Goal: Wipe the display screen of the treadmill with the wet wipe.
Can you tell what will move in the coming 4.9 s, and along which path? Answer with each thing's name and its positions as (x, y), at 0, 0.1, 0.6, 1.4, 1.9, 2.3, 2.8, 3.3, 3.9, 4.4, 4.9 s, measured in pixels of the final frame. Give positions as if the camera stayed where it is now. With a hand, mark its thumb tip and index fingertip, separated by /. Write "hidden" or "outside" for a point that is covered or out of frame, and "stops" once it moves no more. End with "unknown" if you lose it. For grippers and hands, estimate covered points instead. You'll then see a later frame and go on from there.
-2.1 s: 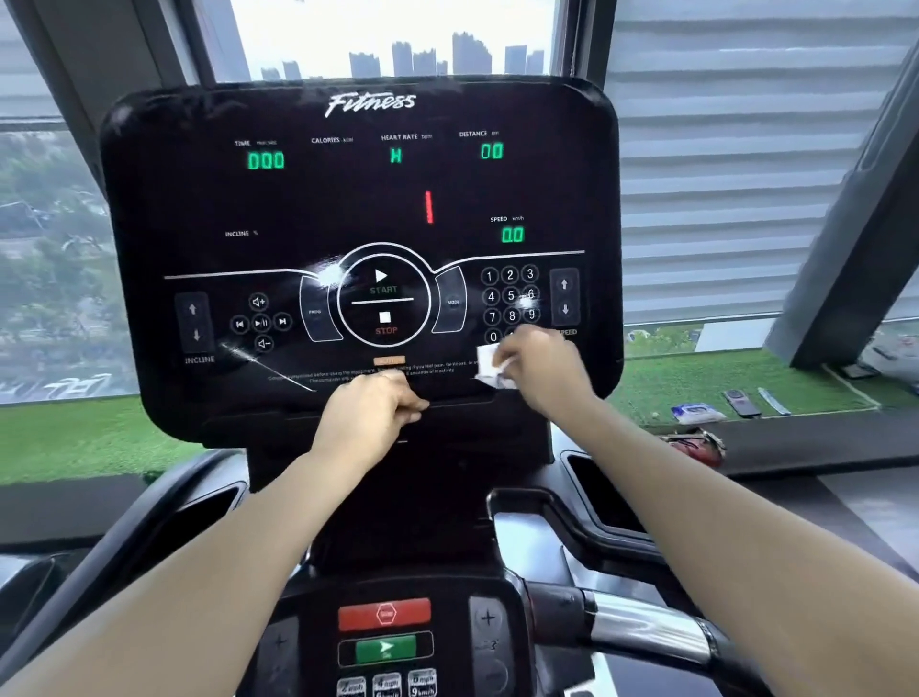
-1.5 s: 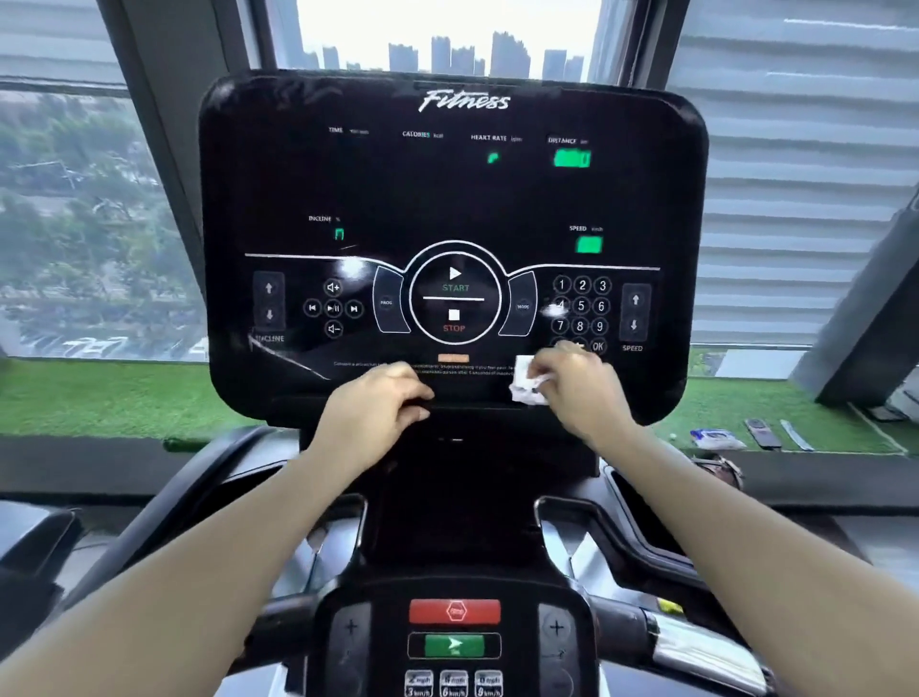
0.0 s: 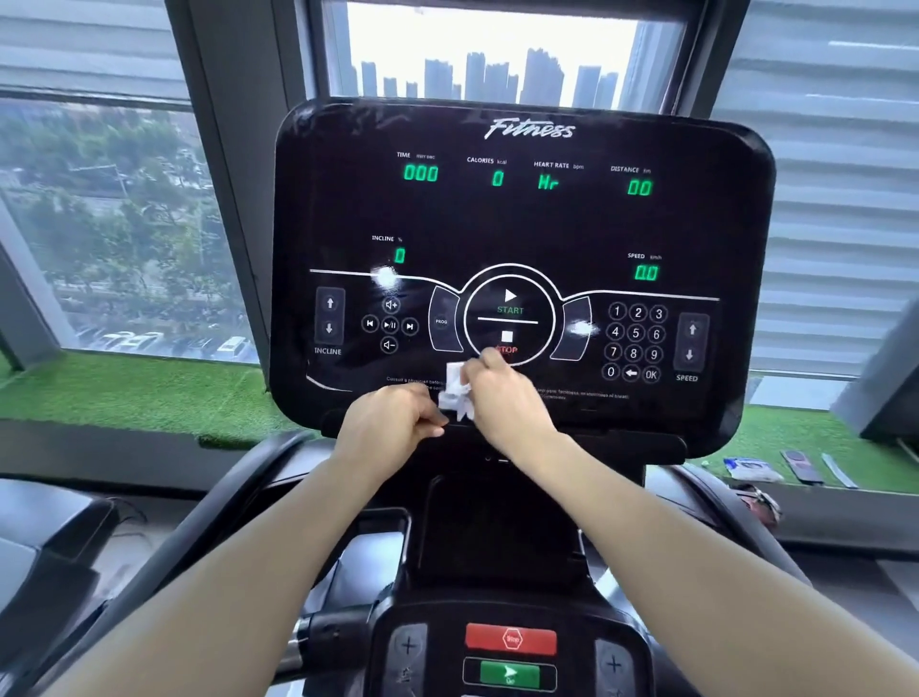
white wet wipe: (457, 391) (474, 402) (444, 396) (391, 381) (404, 374) (420, 392) (314, 377) (288, 384) (266, 356) stops
left hand: (445, 421)/(447, 411) (445, 421)/(450, 411) (444, 420)/(448, 410) (402, 418)/(397, 403) (361, 417)/(359, 403) (360, 417)/(359, 402) (307, 400)/(300, 380) (275, 401)/(272, 363) (267, 407)/(260, 375) (275, 401)/(266, 367) (272, 406)/(266, 381)
right hand: (482, 386)/(470, 367) (504, 404)/(485, 386) (459, 395)/(451, 383) (408, 382)/(399, 365) (427, 370)/(419, 357) (441, 400)/(429, 386) (343, 370)/(324, 350) (319, 369)/(298, 365) (292, 340)/(275, 339) (280, 333)/(271, 330) (285, 338)/(277, 335)

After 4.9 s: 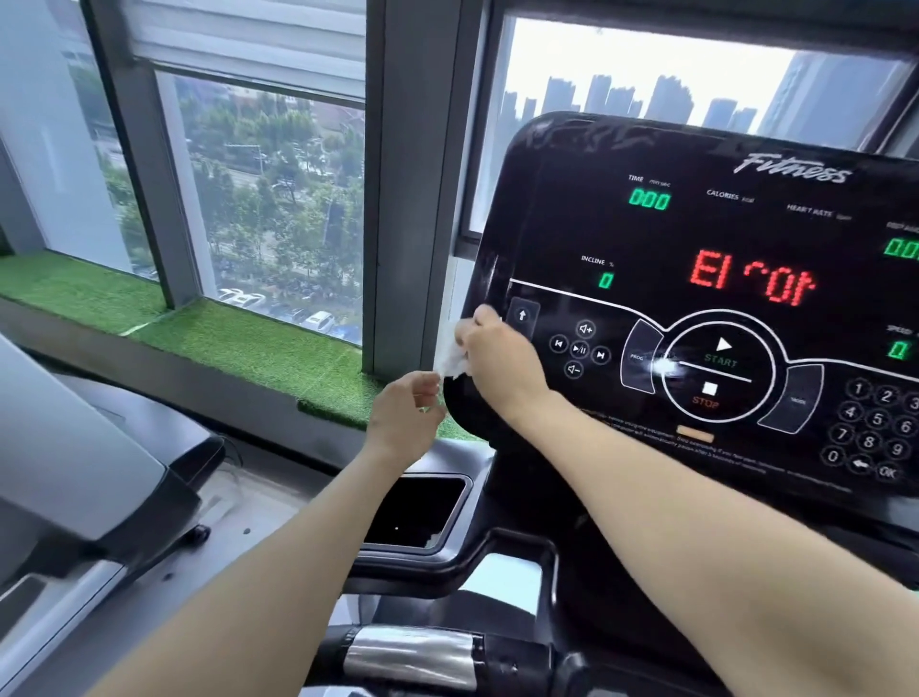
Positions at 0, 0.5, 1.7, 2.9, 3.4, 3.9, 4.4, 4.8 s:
white wet wipe: (451, 352) (465, 423) (754, 492) hidden outside outside outside (905, 528)
left hand: (441, 403)/(437, 377) (431, 421)/(432, 395) (685, 493)/(712, 475) (815, 532)/(836, 518) stops
right hand: (476, 342)/(465, 336) (490, 407)/(475, 407) (792, 497)/(773, 483) outside outside outside outside outside/(913, 527)

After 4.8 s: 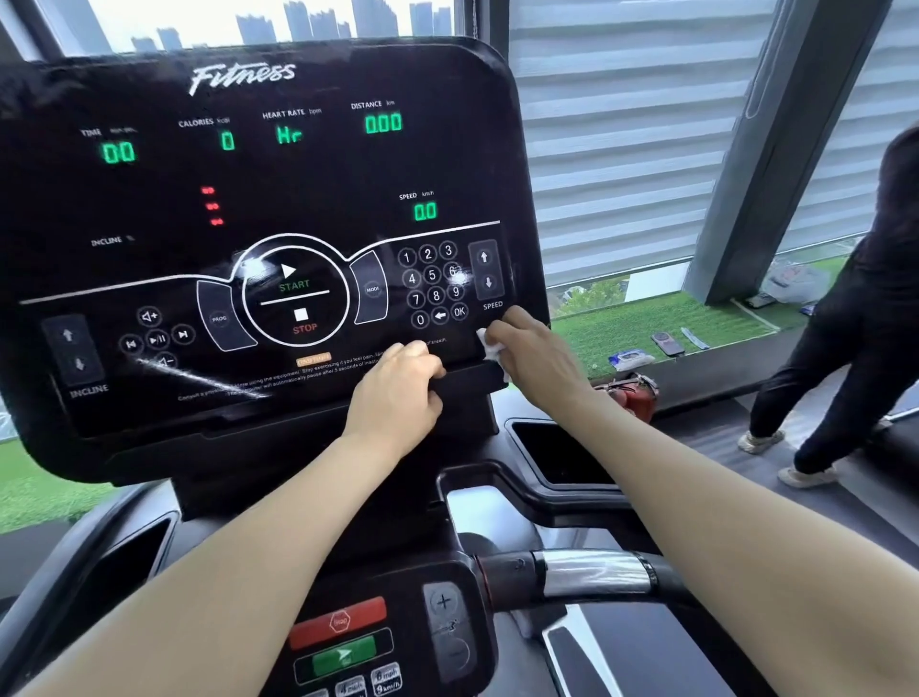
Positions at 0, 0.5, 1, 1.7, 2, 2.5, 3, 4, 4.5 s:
white wet wipe: (490, 345) (515, 344) (530, 312) (536, 318) (516, 368) (507, 371) (374, 416) (157, 451) (129, 465)
left hand: (426, 386)/(439, 370) (424, 385)/(442, 368) (423, 386)/(442, 368) (424, 384)/(441, 368) (424, 387)/(441, 371) (421, 409)/(436, 363) (238, 460)/(240, 409) (119, 509)/(106, 455) (106, 516)/(108, 465)
right hand: (499, 340)/(496, 341) (526, 330)/(519, 331) (539, 320)/(525, 296) (553, 316)/(541, 299) (523, 371)/(506, 370) (512, 372)/(503, 360) (381, 411)/(373, 396) (195, 448)/(174, 452) (152, 463)/(132, 463)

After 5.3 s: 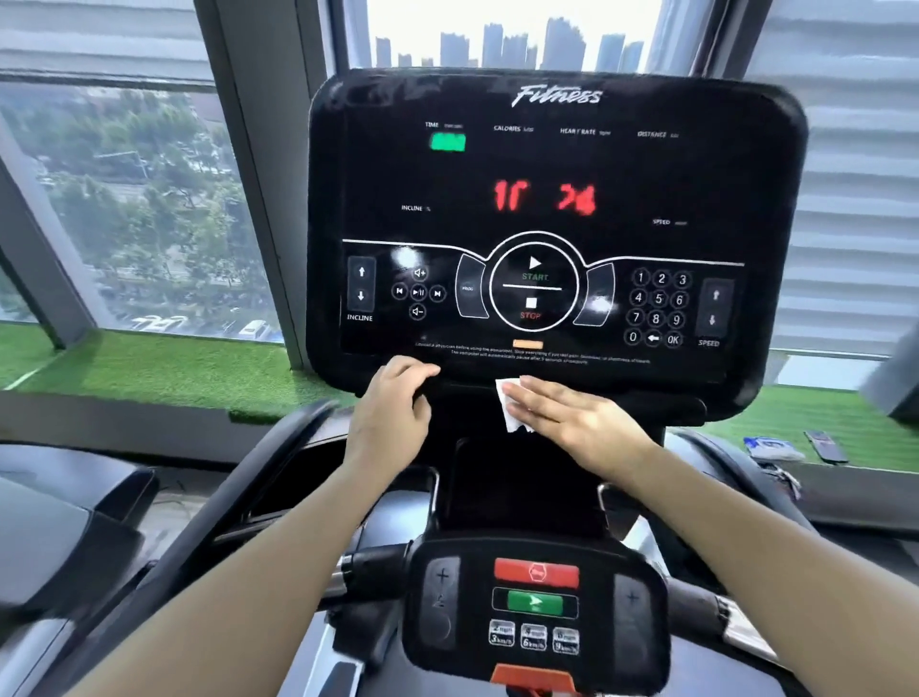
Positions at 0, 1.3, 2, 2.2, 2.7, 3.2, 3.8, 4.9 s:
white wet wipe: (511, 404) (684, 408) (714, 414) (699, 417) (637, 429) (654, 511) (596, 587) (419, 591)
left hand: (416, 394)/(435, 364) (534, 407)/(563, 382) (546, 400)/(569, 377) (539, 394)/(559, 372) (500, 449)/(511, 436) (427, 488)/(441, 504) (371, 565)/(402, 532) (380, 558)/(407, 517)
right hand: (546, 412)/(514, 401) (721, 424)/(706, 390) (728, 428)/(714, 428) (711, 438)/(711, 440) (655, 440)/(657, 449) (676, 523)/(638, 492) (641, 597)/(590, 525) (430, 614)/(438, 532)

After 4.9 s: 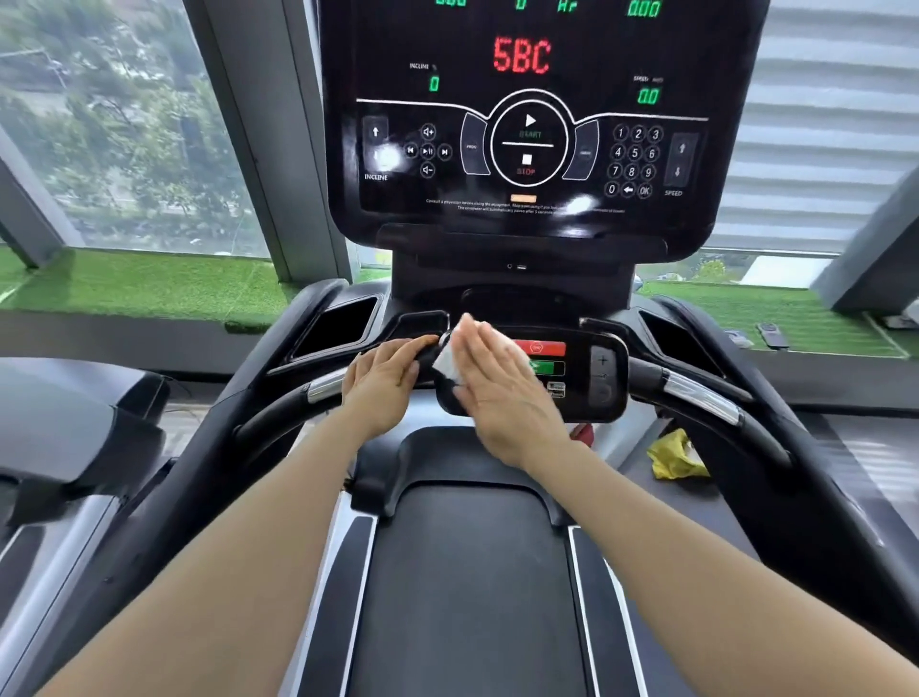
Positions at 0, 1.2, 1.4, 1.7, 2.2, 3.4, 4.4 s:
white wet wipe: (451, 359) (452, 379) (471, 347) (468, 357) (494, 361) (578, 356) (572, 373)
right hand: (460, 374)/(463, 318) (450, 382)/(454, 378) (476, 350)/(471, 342) (484, 369)/(468, 346) (506, 369)/(504, 368) (583, 370)/(580, 369) (578, 382)/(572, 378)

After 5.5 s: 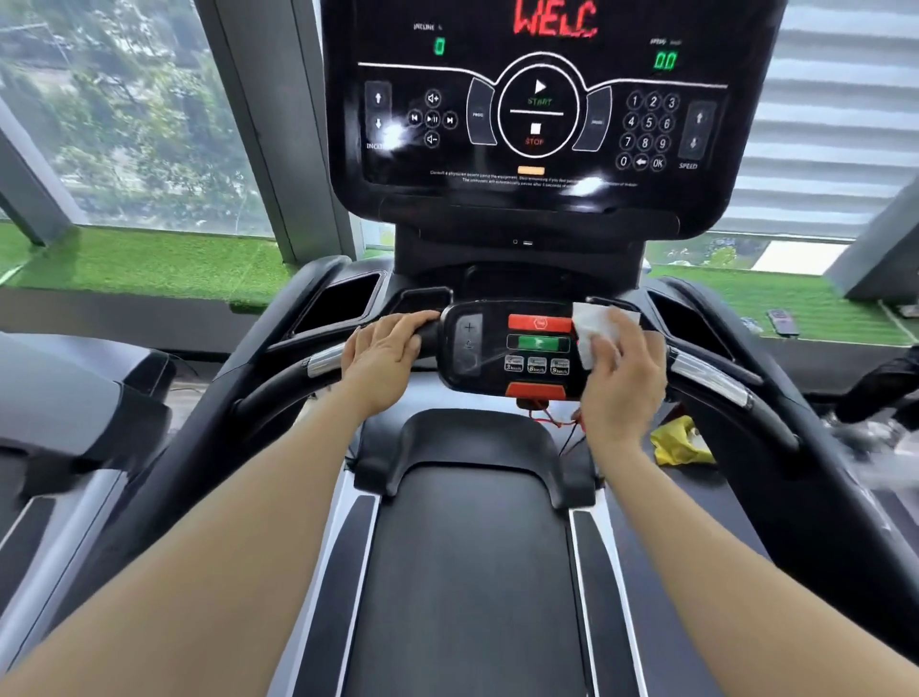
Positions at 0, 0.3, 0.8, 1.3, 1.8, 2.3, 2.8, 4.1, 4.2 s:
white wet wipe: (597, 328) (485, 322) (518, 312) (608, 360) (621, 350) (621, 358) (559, 372) (426, 329) (444, 317)
right hand: (606, 338)/(611, 318) (503, 344)/(497, 302) (543, 332)/(543, 285) (612, 405)/(638, 350) (635, 385)/(645, 339) (632, 364)/(645, 339) (562, 416)/(578, 356) (442, 320)/(430, 316) (464, 318)/(454, 314)

